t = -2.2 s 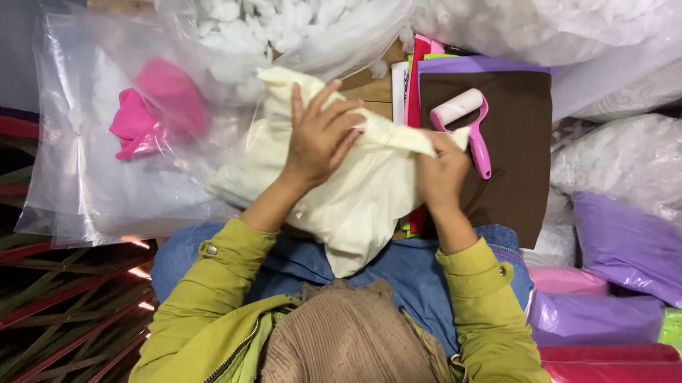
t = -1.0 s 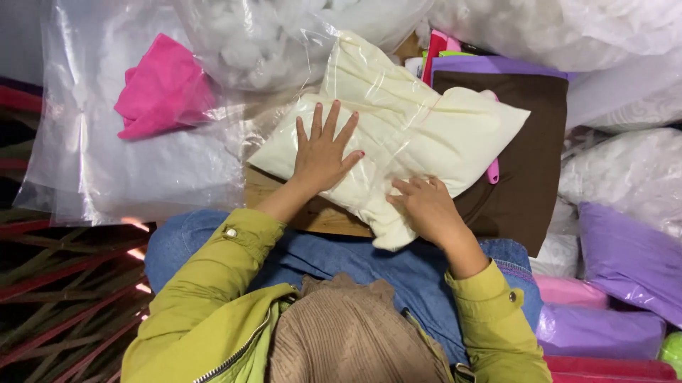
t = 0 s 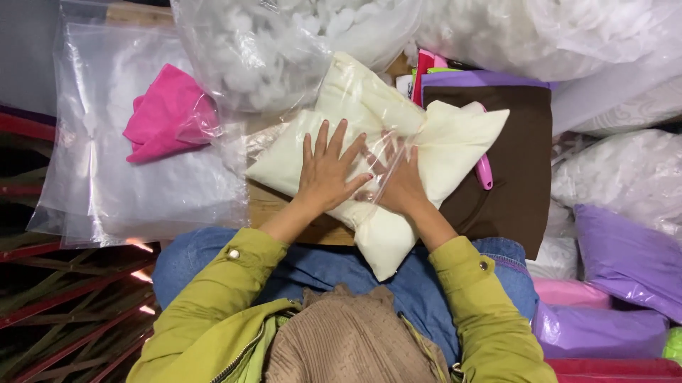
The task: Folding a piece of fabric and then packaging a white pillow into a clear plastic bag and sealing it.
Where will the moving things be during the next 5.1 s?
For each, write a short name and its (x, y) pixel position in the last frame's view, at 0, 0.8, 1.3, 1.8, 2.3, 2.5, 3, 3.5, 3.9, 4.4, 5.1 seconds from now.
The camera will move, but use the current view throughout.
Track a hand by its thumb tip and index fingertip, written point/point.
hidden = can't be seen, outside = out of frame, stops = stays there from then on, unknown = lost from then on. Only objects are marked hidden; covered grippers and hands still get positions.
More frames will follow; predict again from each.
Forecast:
cream-white pillow: (375, 157) (370, 179) (358, 187) (349, 171) (352, 173) (352, 183) (356, 179) (374, 189) (360, 172) (352, 180) (354, 178)
clear plastic zip bag: (328, 136) (332, 144) (336, 147) (328, 145) (324, 141) (319, 146) (322, 145) (339, 152) (338, 141) (338, 150) (337, 144)
left hand: (371, 175)/(362, 137) (384, 196)/(387, 180) (384, 201)/(384, 188) (348, 185)/(329, 154) (390, 212)/(396, 172) (382, 211)/(394, 175) (378, 185)/(378, 171) (367, 164)/(358, 130) (362, 165)/(353, 132) (344, 165)/(324, 135) (334, 168)/(317, 145)
right hand: (360, 200)/(361, 148) (355, 189)/(350, 157) (361, 193)/(370, 167) (325, 167)/(329, 137) (367, 194)/(365, 157) (362, 211)/(360, 173) (366, 184)/(379, 190) (361, 195)/(366, 170) (341, 141)/(355, 121) (344, 166)/(344, 140) (333, 181)/(342, 149)

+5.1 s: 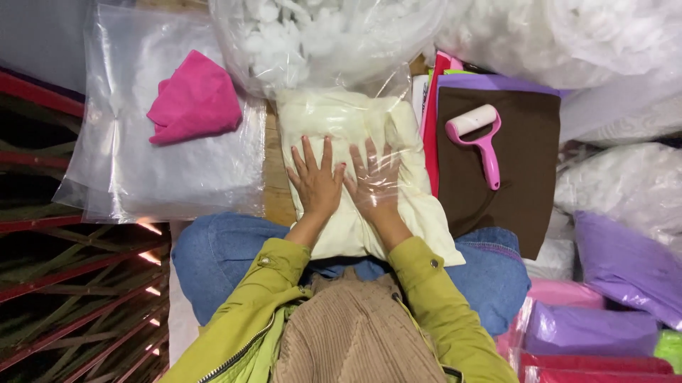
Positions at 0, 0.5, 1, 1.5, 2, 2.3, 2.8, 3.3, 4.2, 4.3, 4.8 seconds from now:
cream-white pillow: (362, 176) (371, 179) (382, 178) (357, 158) (361, 155) (368, 170) (360, 170) (359, 171) (354, 158) (355, 161) (354, 137)
clear plastic zip bag: (346, 140) (357, 147) (362, 145) (345, 129) (342, 128) (344, 140) (343, 139) (335, 140) (333, 126) (332, 130) (328, 109)
left hand: (343, 165)/(327, 141) (333, 179)/(340, 167) (365, 199)/(361, 178) (357, 174)/(347, 144) (359, 186)/(347, 151) (373, 178)/(360, 144) (364, 159)/(371, 128) (351, 161)/(352, 128) (347, 158)/(324, 119) (341, 147)/(315, 114) (344, 143)/(321, 111)
right hand: (341, 177)/(351, 146) (390, 196)/(372, 170) (380, 205)/(391, 174) (352, 176)/(352, 142) (344, 179)/(354, 140) (358, 179)/(362, 147) (342, 167)/(340, 134) (342, 178)/(348, 148) (329, 150)/(335, 119) (328, 140)/(335, 110) (324, 101)/(337, 67)

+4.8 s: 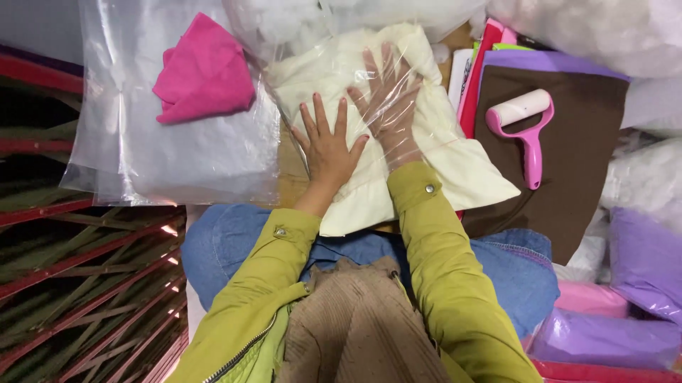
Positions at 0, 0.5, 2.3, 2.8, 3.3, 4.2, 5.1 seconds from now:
cream-white pillow: (378, 130) (377, 159) (383, 138) (376, 158) (377, 133) (357, 134) (358, 118)
clear plastic zip bag: (352, 98) (354, 121) (363, 102) (355, 120) (357, 105) (344, 108) (339, 94)
left hand: (367, 136)/(344, 100) (360, 126)/(332, 95) (374, 148)/(387, 124) (359, 136)/(340, 98) (359, 145)/(337, 107) (360, 156)/(328, 109) (352, 128)/(316, 93)
right hand: (348, 88)/(366, 51) (356, 124)/(356, 97) (372, 125)/(364, 96) (351, 163)/(357, 127) (338, 116)/(350, 72) (320, 189)/(326, 145) (334, 92)/(340, 51)

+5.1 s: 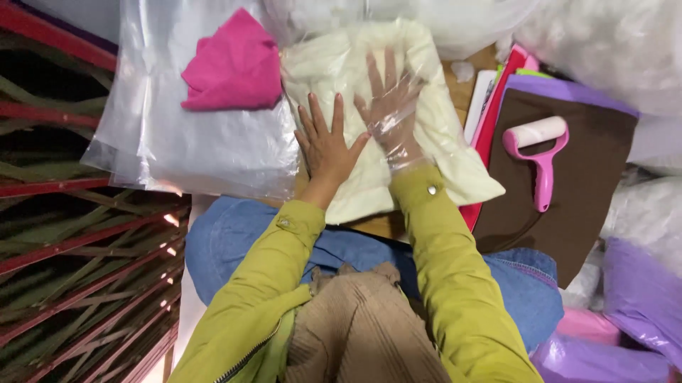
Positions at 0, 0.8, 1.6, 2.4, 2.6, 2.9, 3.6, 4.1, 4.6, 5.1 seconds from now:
cream-white pillow: (378, 122) (387, 144) (413, 144) (399, 128) (408, 140) (383, 188) (391, 164) (413, 149) (415, 167) (416, 125)
clear plastic zip bag: (362, 96) (383, 127) (404, 125) (391, 111) (396, 117) (384, 161) (391, 148) (413, 138) (416, 150) (415, 133)
left hand: (370, 131)/(339, 92) (354, 165)/(343, 155) (379, 195)/(374, 187) (367, 143)/(338, 113) (385, 152)/(343, 111) (352, 135)/(316, 106) (376, 161)/(344, 119) (388, 172)/(355, 118) (391, 161)/(356, 114) (392, 190)/(363, 127)
right hand: (357, 92)/(370, 52) (460, 166)/(463, 162) (452, 201)/(457, 204) (354, 113)/(348, 85) (380, 115)/(374, 102) (351, 168)/(369, 137) (373, 135)/(387, 106) (407, 98)/(463, 69) (365, 209)/(396, 172) (377, 149)/(400, 117)

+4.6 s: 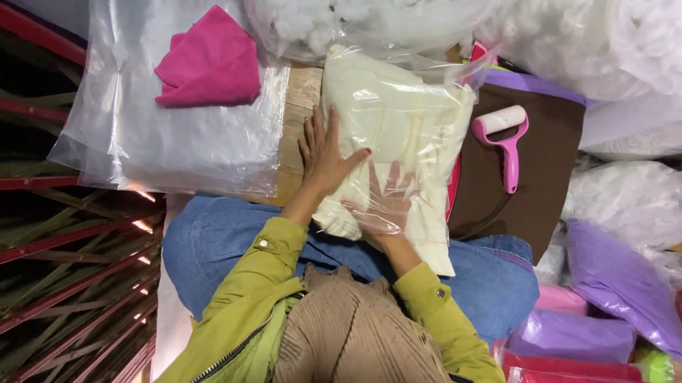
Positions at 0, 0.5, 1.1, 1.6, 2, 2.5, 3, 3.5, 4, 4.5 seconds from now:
cream-white pillow: (392, 157) (391, 116) (392, 123) (405, 131) (400, 130) (401, 130) (408, 119) (393, 119) (373, 128) (409, 159)
clear plastic zip bag: (392, 140) (391, 124) (391, 131) (404, 138) (399, 139) (400, 140) (410, 130) (392, 130) (372, 135) (412, 179)
left hand: (369, 151)/(333, 107) (372, 180)/(340, 120) (361, 153)/(345, 122) (369, 124)/(355, 96) (381, 156)/(370, 102) (372, 158)/(361, 97) (353, 88)/(309, 63) (319, 92)/(298, 35) (368, 160)/(367, 122) (379, 231)/(411, 208)
right hand: (347, 202)/(375, 163) (356, 142)/(376, 109) (361, 205)/(371, 166) (368, 210)/(368, 199) (397, 178)/(417, 144) (393, 213)/(390, 175) (409, 166)/(410, 155) (393, 193)/(391, 168) (383, 198)/(387, 163) (454, 194)/(450, 184)

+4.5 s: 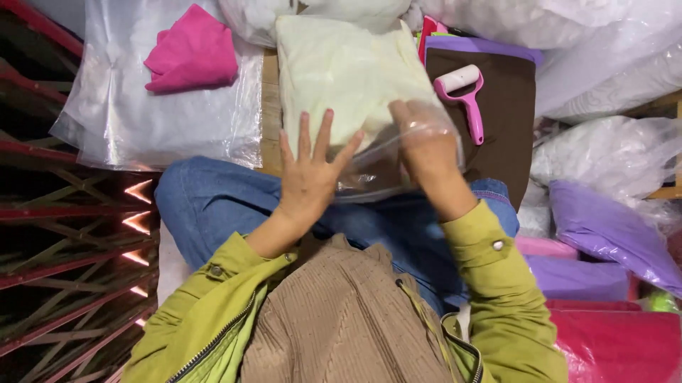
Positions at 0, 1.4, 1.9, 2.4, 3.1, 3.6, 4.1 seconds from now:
cream-white pillow: (352, 90) (428, 175) (423, 145) (407, 144) (405, 131) (402, 145) (398, 168)
clear plastic zip bag: (357, 109) (430, 166) (417, 144) (408, 141) (391, 134) (396, 143) (398, 168)
left hand: (338, 163)/(359, 130) (366, 134)/(359, 146) (332, 113)/(320, 114) (345, 105)/(337, 97) (364, 113)/(363, 111) (323, 119)/(312, 126) (316, 120)/(302, 113)
right hand: (396, 118)/(392, 112) (554, 156)/(544, 162) (548, 129)/(536, 132) (510, 119)/(505, 114) (528, 152)/(549, 109) (489, 139)/(484, 139) (500, 152)/(512, 149)

